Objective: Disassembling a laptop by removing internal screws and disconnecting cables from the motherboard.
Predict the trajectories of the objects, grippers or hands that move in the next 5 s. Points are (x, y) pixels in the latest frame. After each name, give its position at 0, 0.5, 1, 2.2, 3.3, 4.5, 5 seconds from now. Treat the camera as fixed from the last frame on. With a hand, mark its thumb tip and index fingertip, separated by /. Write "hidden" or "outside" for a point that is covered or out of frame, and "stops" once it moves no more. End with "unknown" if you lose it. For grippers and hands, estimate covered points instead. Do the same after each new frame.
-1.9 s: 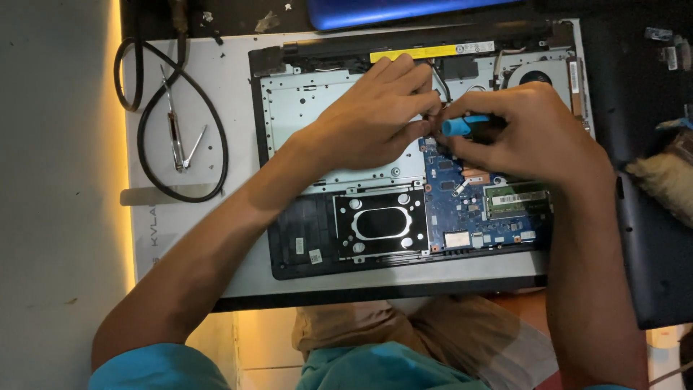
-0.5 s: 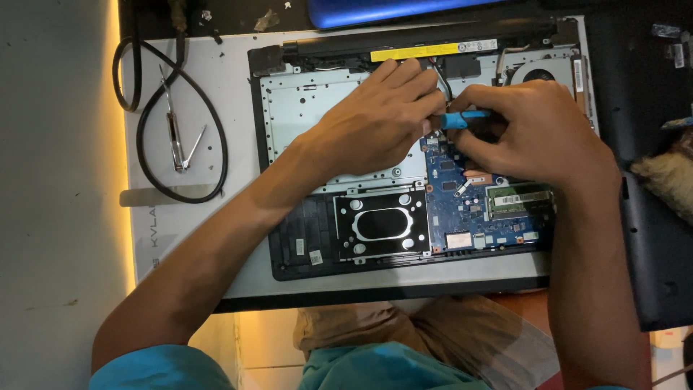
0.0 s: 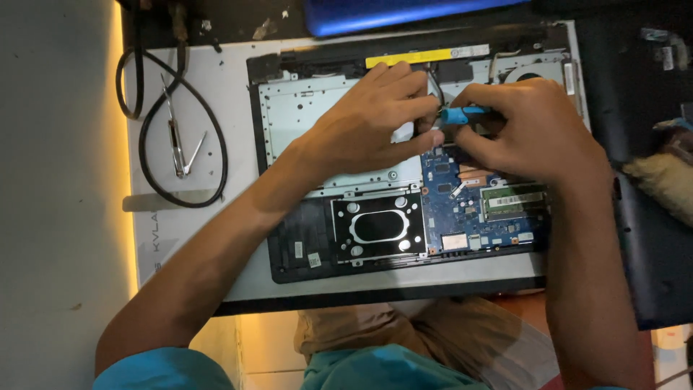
blue and black screwdriver: (461, 115) (466, 105) (464, 100) (462, 93) stops
left hand: (439, 135)/(415, 131) (432, 135)/(435, 130) (432, 136)/(431, 136) (438, 125)/(439, 127) (438, 124)/(432, 131) stops
right hand: (463, 135)/(457, 113) (467, 127)/(470, 94) (462, 113)/(466, 99) (458, 106)/(466, 98) (460, 113)/(465, 98) (463, 113)/(463, 91) (458, 112)/(465, 101)

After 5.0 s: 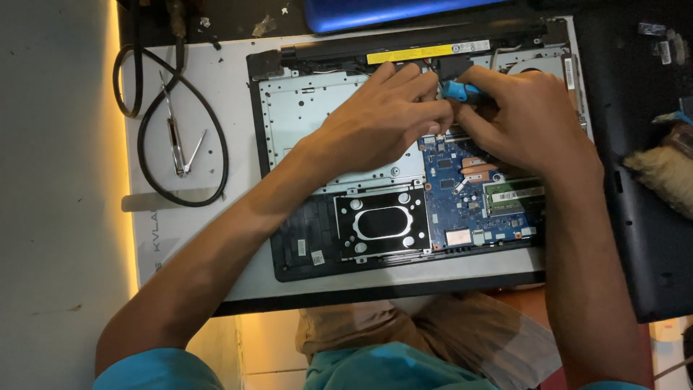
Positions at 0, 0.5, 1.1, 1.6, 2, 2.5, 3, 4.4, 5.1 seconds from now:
blue and black screwdriver: (461, 92) (464, 85) (484, 90) (476, 22) (479, 78) (476, 78) (466, 80) (468, 115) (465, 116)
left hand: (437, 121)/(434, 127) (434, 111)/(434, 115) (440, 128)/(427, 121) (456, 127)/(463, 110) (451, 132)/(457, 117) (450, 135)/(452, 119) (448, 128)/(454, 119) (448, 127)/(450, 116) (447, 127)/(448, 116)
right hand: (459, 109)/(466, 98) (463, 107)/(471, 97) (478, 110)/(480, 84) (504, 57)/(482, 7) (471, 96)/(495, 86) (476, 91)/(495, 81) (471, 94)/(487, 86) (480, 144)/(476, 125) (476, 142)/(473, 123)

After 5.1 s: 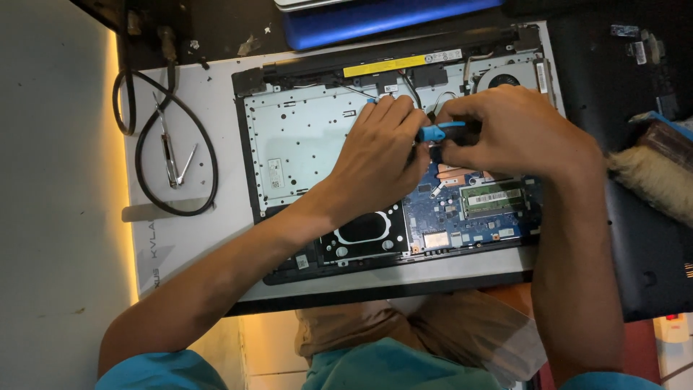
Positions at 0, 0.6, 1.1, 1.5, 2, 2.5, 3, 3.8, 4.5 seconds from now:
blue and black screwdriver: (442, 132) (444, 135) (446, 136) (483, 76) (449, 119) (447, 115) (451, 114) (450, 110) (456, 134)
left hand: (421, 145)/(421, 135) (420, 144)/(422, 138) (423, 141)/(424, 138) (418, 134)/(423, 121) (423, 131)/(418, 127) (432, 137)/(419, 129) (429, 129)/(418, 127) (431, 122)/(421, 117) (421, 130)/(421, 130)
right hand: (453, 157)/(450, 139) (453, 157)/(449, 131) (458, 158)/(453, 138) (465, 87)/(484, 80) (442, 147)/(446, 113) (456, 137)/(451, 109) (455, 140)/(455, 116) (456, 134)/(453, 107) (472, 156)/(455, 131)

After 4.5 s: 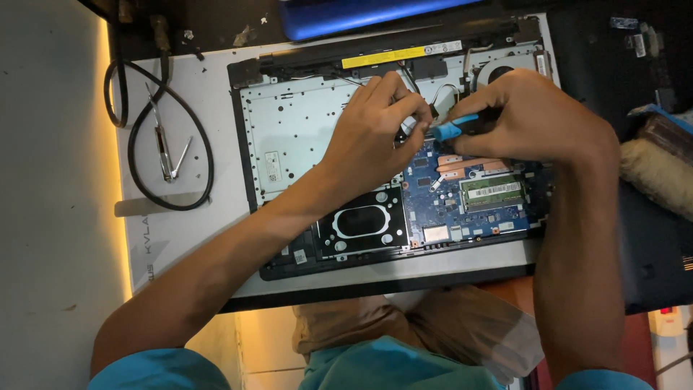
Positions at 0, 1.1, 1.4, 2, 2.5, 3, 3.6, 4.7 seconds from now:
blue and black screwdriver: (455, 128) (454, 108) (455, 105) (487, 64) (505, 18) (499, 41) (501, 49) (501, 65)
left hand: (420, 123)/(420, 122) (419, 118)/(421, 116) (432, 129)/(424, 116) (430, 108)/(420, 109) (433, 124)/(426, 124) (441, 128)/(432, 124) (443, 123)/(445, 115) (463, 107)/(480, 93)
right hand: (471, 149)/(453, 125) (464, 129)/(449, 106) (461, 128)/(452, 108) (478, 81)/(486, 69) (495, 42)/(491, 22) (483, 46)/(491, 20) (478, 70)/(495, 37) (501, 43)/(564, 65)

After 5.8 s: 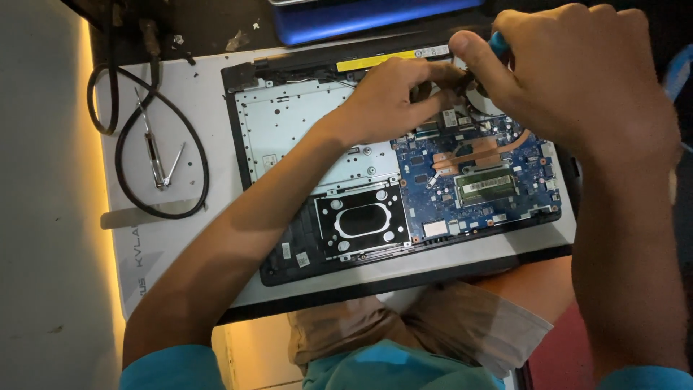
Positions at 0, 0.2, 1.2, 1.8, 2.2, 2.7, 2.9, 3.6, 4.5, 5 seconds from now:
left hand: (454, 103)/(466, 89) (455, 100)/(467, 89) (462, 101)/(472, 89) (464, 101)/(467, 88) (461, 100)/(470, 87) (468, 88)/(475, 73) (469, 98)/(484, 52) (476, 106)/(488, 71) (480, 104)/(489, 54) (469, 92)/(485, 77)
right hand: (467, 33)/(533, 62) (482, 38)/(533, 51) (481, 48)/(531, 48) (497, 57)/(518, 46) (479, 51)/(487, 19) (493, 36)/(525, 27) (478, 38)/(509, 36) (470, 38)/(491, 29) (496, 28)/(510, 22) (487, 32)/(504, 22)

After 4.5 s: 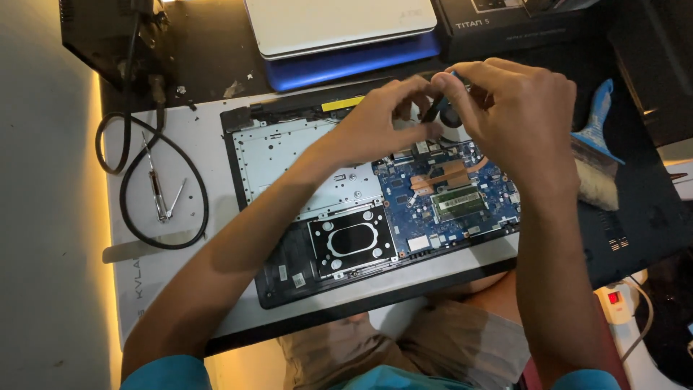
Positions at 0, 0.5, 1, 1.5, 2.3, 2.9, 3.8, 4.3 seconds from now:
left hand: (440, 136)/(442, 96) (429, 127)/(441, 114) (422, 127)/(434, 118) (432, 134)/(421, 121) (437, 131)/(417, 117) (423, 138)/(433, 118) (410, 137)/(409, 129) (415, 130)/(411, 110)
right hand: (444, 77)/(454, 71) (437, 79)/(449, 71) (440, 76)/(451, 63) (439, 77)/(451, 67) (436, 82)/(442, 67) (435, 80)/(442, 64) (438, 118)/(432, 72) (451, 93)/(443, 74)

